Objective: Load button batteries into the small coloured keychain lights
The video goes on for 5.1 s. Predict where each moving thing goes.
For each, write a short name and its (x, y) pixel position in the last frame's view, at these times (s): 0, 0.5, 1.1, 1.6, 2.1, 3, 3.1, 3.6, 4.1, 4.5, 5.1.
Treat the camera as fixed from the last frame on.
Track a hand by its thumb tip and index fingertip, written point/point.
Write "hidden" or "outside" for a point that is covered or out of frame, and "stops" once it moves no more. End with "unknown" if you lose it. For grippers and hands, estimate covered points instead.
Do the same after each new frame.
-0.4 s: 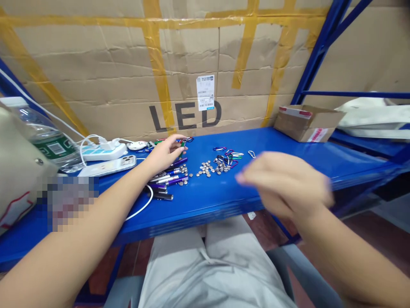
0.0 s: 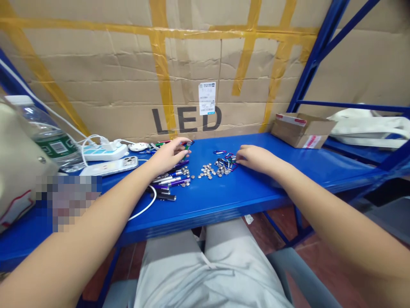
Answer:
green keychain light: (187, 146) (188, 148) (184, 150) (183, 150) (180, 148) (175, 143) (177, 144) (176, 143) (170, 151) (174, 154) (174, 154)
green carabiner with end cap: (236, 157) (237, 148) (71, 179) (81, 182) (165, 124) (182, 145) (181, 144) (179, 140) (179, 147) hidden hidden
left hand: (189, 152)/(193, 143) (188, 154)/(195, 146) (186, 154)/(192, 150) (185, 153)/(191, 149) (180, 143)/(183, 144) (179, 141)/(173, 148) (180, 141)/(173, 150) (181, 150)/(176, 153) (172, 148)/(173, 147) (173, 162)/(173, 160) (170, 175)/(170, 169)
right hand: (239, 160)/(239, 161) (237, 152)/(238, 154) (73, 190)/(80, 185) (86, 191)/(92, 187) (165, 132)/(166, 128) (181, 149)/(184, 154) (181, 145)/(185, 151) (180, 144)/(183, 145) (187, 151)/(189, 151) (185, 164)/(186, 163) (189, 164)/(185, 165)

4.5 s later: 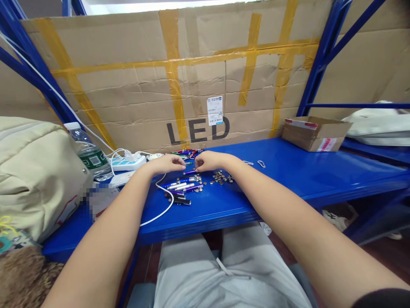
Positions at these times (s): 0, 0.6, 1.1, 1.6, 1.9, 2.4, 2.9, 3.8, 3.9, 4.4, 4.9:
silver button battery: hidden hidden hidden (197, 169) (190, 158) (187, 160) hidden hidden hidden hidden hidden
silver button battery: hidden hidden hidden hidden hidden hidden (199, 174) (189, 159) (189, 159) (188, 161) hidden
left hand: (186, 170)/(186, 168) (184, 182)/(184, 176) (184, 176)/(185, 174) (189, 172)/(185, 171) (188, 173)/(184, 172) (186, 170)/(186, 168) (187, 169)/(186, 166) (189, 173)/(189, 169) (190, 173)/(189, 170) (190, 174)/(188, 171) (190, 173)/(185, 171)
right hand: (197, 172)/(198, 170) (201, 171)/(197, 173) (201, 176)/(193, 174) (202, 175)/(199, 175) (195, 161)/(192, 160) (191, 161)/(190, 161) (201, 175)/(199, 173) (190, 160)/(193, 159) (188, 160)/(190, 157) (189, 163)/(190, 164) (195, 157)/(193, 157)

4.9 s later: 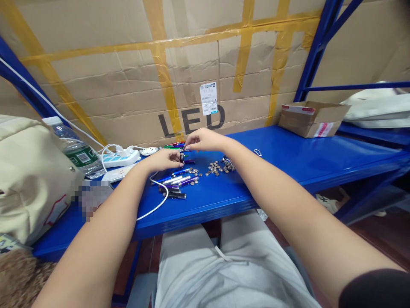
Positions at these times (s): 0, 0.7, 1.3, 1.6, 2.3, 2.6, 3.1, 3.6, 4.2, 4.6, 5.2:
black keychain light: (182, 157) (183, 157) (182, 156) (183, 152) (181, 149) (184, 145) (181, 154) (181, 157) (178, 152) (179, 153) (181, 150)
dark carabiner with end cap: hidden hidden hidden hidden hidden hidden hidden hidden hidden (229, 154) (206, 149)
left hand: (185, 166)/(180, 164) (184, 165)/(180, 164) (186, 165)/(189, 160) (189, 157)/(189, 158) (186, 149)/(182, 155) (184, 149)/(182, 149) (184, 158)/(185, 160) (184, 161)/(180, 165) (182, 156)/(175, 160) (184, 157)/(177, 161) (185, 153)/(181, 157)
right hand: (189, 149)/(187, 149) (206, 154)/(207, 153) (182, 150)/(183, 149) (181, 143)/(182, 147) (186, 139)/(191, 148) (187, 142)/(192, 148) (189, 151)/(187, 151) (194, 156)/(191, 158) (231, 144)/(233, 142) (229, 158)/(234, 153) (209, 152)/(211, 154)

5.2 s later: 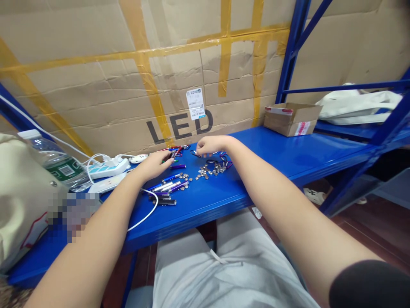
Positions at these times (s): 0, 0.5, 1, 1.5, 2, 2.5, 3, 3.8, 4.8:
black keychain light: (170, 156) (175, 156) (168, 152) (172, 152) (172, 151) (154, 155) hidden hidden hidden
blue keychain light: (170, 178) (170, 178) (170, 178) (170, 178) (170, 178) (170, 178) (171, 172) (171, 161) (170, 164)
dark carabiner with end cap: (195, 153) (185, 157) (179, 152) (177, 149) (179, 148) hidden hidden hidden hidden
silver button battery: hidden hidden hidden hidden hidden hidden (181, 174) (171, 158) hidden
left hand: (174, 158)/(171, 162) (183, 157)/(183, 157) (175, 151)/(170, 157) (177, 154)/(177, 159) (177, 150)/(174, 158) (161, 153)/(153, 147) (170, 176)/(170, 174) (176, 169)/(178, 160) (172, 168)/(173, 164)
right hand: (198, 156)/(200, 157) (185, 164)/(188, 163) (176, 156)/(178, 158) (178, 149)/(182, 154) (179, 151)/(183, 156) (188, 161)/(193, 164) (183, 175)/(181, 174) (173, 158)/(171, 159) (189, 173)/(184, 175)

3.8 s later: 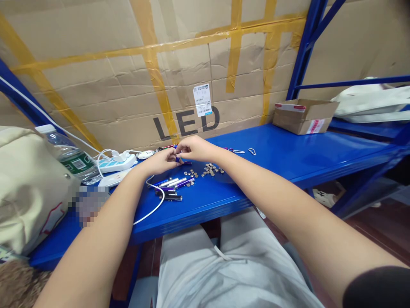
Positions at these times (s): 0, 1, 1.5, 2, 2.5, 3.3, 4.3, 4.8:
silver button battery: hidden (192, 170) (192, 167) (190, 166) (177, 156) (179, 154) hidden hidden
left hand: (183, 165)/(184, 157) (178, 164)/(179, 161) (180, 165)/(179, 161) (179, 165)/(180, 161) (182, 163)/(181, 159) (181, 164)/(183, 161) (180, 166)/(177, 165) (181, 166)/(178, 166)
right hand: (180, 154)/(177, 155) (196, 170)/(190, 171) (195, 167)/(192, 168) (194, 167)/(190, 169) (183, 157)/(179, 156) (184, 155)/(179, 152) (188, 172)/(184, 174) (188, 172)/(189, 171)

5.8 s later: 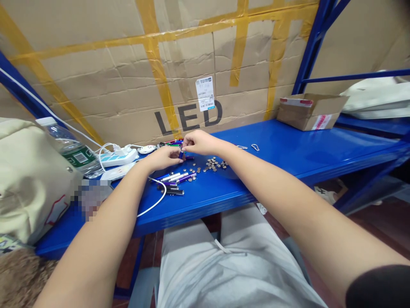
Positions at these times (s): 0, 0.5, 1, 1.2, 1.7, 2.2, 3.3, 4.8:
blue keychain light: (181, 155) (182, 155) (181, 155) (182, 156) (181, 156) (182, 154) (181, 155) (187, 144)
blue carabiner with end cap: hidden hidden hidden hidden hidden hidden (221, 155) (195, 141)
silver button battery: hidden (193, 164) (192, 163) (192, 164) (190, 163) (183, 149) hidden hidden
left hand: (184, 162)/(186, 160) (184, 161)/(180, 161) (184, 161)/(181, 161) (184, 161)/(183, 160) (183, 162)/(183, 160) (184, 161)/(187, 158) (186, 162)/(185, 160) (184, 146)/(184, 147)
right hand: (186, 149)/(188, 150) (195, 164)/(193, 163) (194, 164)/(191, 164) (195, 166)/(192, 166) (192, 164)/(190, 163) (187, 148)/(183, 144) (221, 161)/(229, 156) (193, 143)/(196, 143)

